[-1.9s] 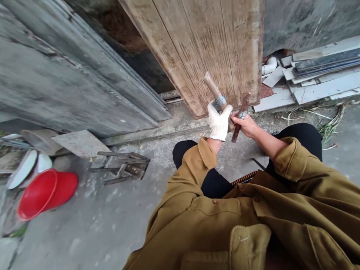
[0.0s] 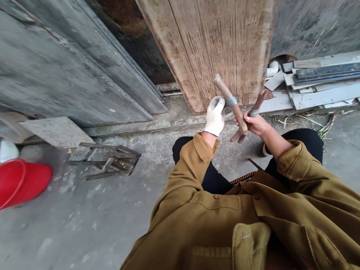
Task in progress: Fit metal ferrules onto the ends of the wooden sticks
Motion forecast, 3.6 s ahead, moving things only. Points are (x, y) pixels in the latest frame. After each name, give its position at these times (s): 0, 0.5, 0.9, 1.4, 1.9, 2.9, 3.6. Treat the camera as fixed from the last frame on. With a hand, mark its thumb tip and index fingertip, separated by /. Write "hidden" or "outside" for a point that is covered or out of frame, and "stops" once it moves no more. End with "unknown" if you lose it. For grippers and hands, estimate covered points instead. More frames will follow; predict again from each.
straight reddish-brown stick with wire coil: (253, 114) (256, 115) (253, 120) (255, 135) (253, 115) (248, 130) (251, 140)
bent light-brown stick with wire coil: (233, 104) (235, 107) (230, 114) (239, 137) hidden (236, 132) (241, 144)
left hand: (224, 93)/(223, 101) (227, 98)/(224, 108) (222, 95)/(222, 104) (239, 131)/(234, 131) (240, 134)/(241, 134) (202, 89)/(213, 94) (209, 98)/(207, 108)
right hand: (245, 119)/(245, 120) (246, 119)/(247, 120) (242, 130)/(243, 129) (254, 147)/(255, 142) (240, 118)/(245, 118) (248, 143)/(244, 138) (251, 155)/(249, 150)

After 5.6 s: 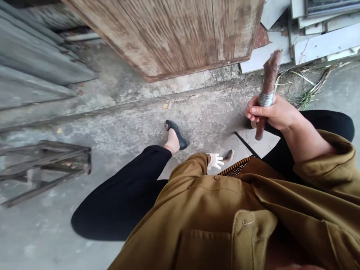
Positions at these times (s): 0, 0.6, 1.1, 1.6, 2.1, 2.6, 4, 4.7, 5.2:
straight reddish-brown stick with wire coil: (266, 99) (260, 97) (258, 97) (246, 95) (247, 113) (261, 105) (243, 102) (254, 98) (272, 32)
bent light-brown stick with wire coil: (229, 155) (225, 140) (223, 135) (193, 93) (185, 78) (196, 56) (228, 106) (229, 118) (229, 118)
right hand: (246, 112)/(250, 112) (242, 109)/(248, 112) (238, 109)/(245, 111) (226, 106)/(230, 98) (233, 132)/(229, 121) (243, 122)/(236, 109) (228, 111)/(235, 107) (250, 112)/(251, 106) (232, 62)/(242, 57)

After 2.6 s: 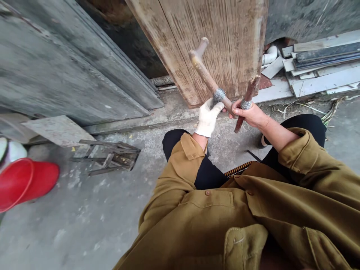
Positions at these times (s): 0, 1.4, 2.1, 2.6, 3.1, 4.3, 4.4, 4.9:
straight reddish-brown stick with wire coil: (246, 105) (249, 117) (257, 113) (249, 73) (244, 75) (244, 82) (242, 86) (241, 91)
bent light-brown stick with wire coil: (213, 86) (237, 120) (240, 131) stops
left hand: (224, 99)/(222, 100) (221, 119)/(221, 120) (219, 108)/(217, 114) (215, 100)/(217, 102) (216, 75)/(218, 79) (231, 103)/(235, 105) (231, 104)/(234, 106) (227, 102)/(230, 101)
right hand: (232, 111)/(234, 111) (237, 123)/(242, 121) (255, 125)/(255, 120) (231, 87)/(237, 85) (225, 80)/(232, 82) (231, 92)/(235, 87) (231, 97)/(235, 91) (230, 101)/(238, 91)

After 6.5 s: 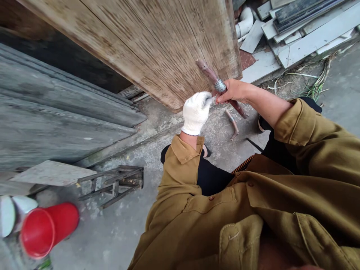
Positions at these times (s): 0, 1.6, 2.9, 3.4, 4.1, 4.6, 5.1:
straight reddish-brown stick with wire coil: (221, 88) (221, 98) (223, 86) (222, 86) (221, 86) (222, 86) (221, 99)
left hand: (209, 99)/(210, 98) (213, 104)/(213, 105) (211, 96)/(210, 102) (209, 93)/(211, 100) (213, 93)/(212, 99) (215, 95)/(212, 98) (213, 91)/(210, 97)
right hand: (216, 104)/(218, 89) (215, 104)/(217, 102) (212, 97)/(218, 91) unknown

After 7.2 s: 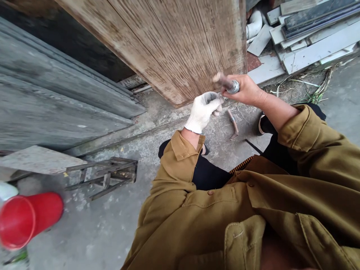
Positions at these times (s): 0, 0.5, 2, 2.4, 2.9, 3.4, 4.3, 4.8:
straight reddish-brown stick with wire coil: (231, 93) (232, 87) (229, 92) (228, 92) (230, 92) (229, 94) (232, 94) (229, 100)
left hand: (224, 99)/(220, 101) (221, 102)/(219, 102) (216, 100)/(217, 101) (219, 99)/(217, 100) (217, 104)/(220, 105) (221, 100)/(217, 102) (222, 102)/(218, 103) (226, 99)/(219, 102)

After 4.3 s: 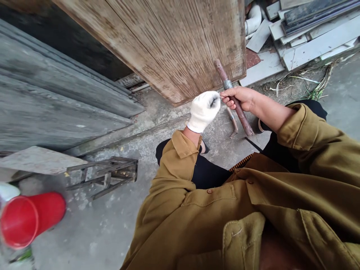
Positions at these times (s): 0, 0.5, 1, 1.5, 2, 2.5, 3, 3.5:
straight reddish-brown stick with wire coil: (231, 92) (228, 98) (228, 89) (228, 92) (227, 99) (230, 86) (230, 87) (232, 93)
left hand: (221, 100)/(217, 100) (225, 97)/(218, 100) (217, 100)/(216, 99) (221, 93)/(216, 99) (224, 99)/(217, 103) (222, 99)/(218, 101) (218, 91)/(219, 96) (225, 103)/(223, 108)
right hand: (214, 96)/(224, 95) (221, 101)/(222, 98) (214, 97)/(223, 97) (216, 97)/(218, 93) (219, 101)/(222, 98) (215, 98)/(224, 93) (218, 102)/(223, 97) (221, 109)/(224, 103)

